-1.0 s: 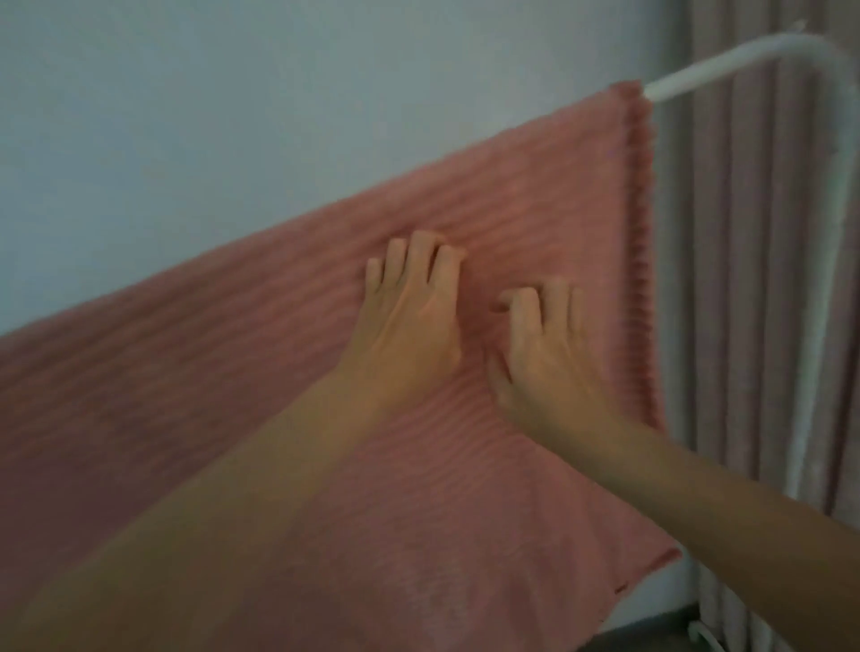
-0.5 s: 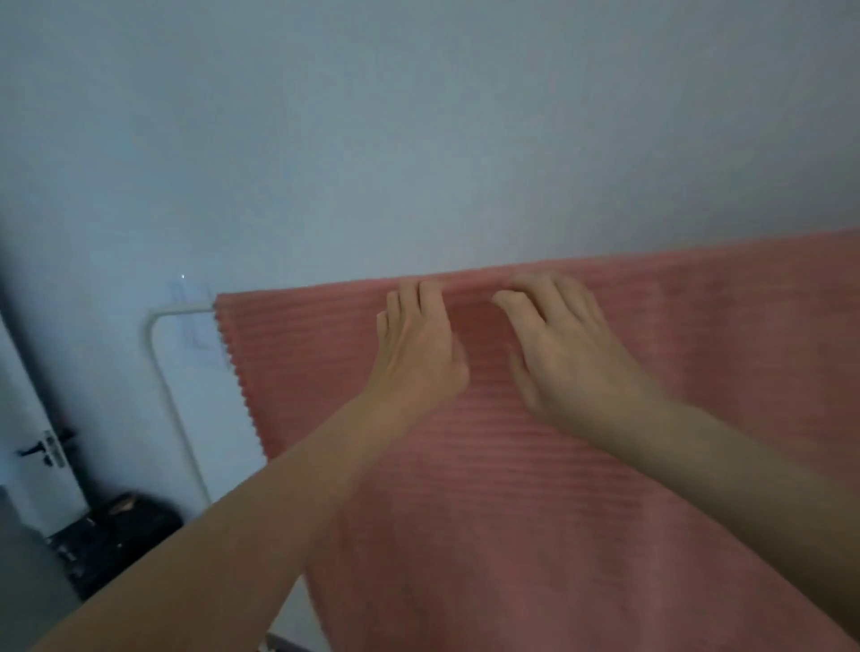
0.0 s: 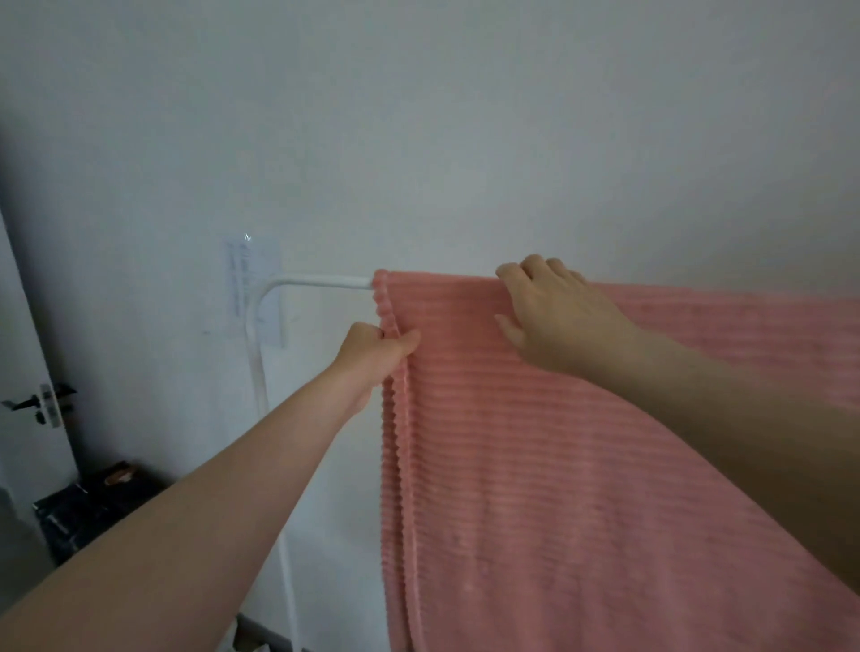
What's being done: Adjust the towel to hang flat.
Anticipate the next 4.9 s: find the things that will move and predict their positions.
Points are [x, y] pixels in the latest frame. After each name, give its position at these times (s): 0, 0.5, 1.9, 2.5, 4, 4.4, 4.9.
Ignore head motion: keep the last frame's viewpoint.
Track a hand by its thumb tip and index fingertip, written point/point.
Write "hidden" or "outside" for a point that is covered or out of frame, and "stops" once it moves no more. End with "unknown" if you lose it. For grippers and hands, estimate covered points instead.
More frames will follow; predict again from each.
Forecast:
pink ribbed towel: [632, 497] [624, 474] [621, 477] [590, 484] [789, 491] [789, 491] [815, 506]
left hand: [419, 332]/[405, 342] [381, 272]/[388, 269] outside/[415, 649] [373, 621]/[383, 611] outside outside outside
right hand: [498, 313]/[508, 280] [525, 280]/[539, 284] [435, 579]/[430, 554] [386, 527]/[380, 529] outside outside outside

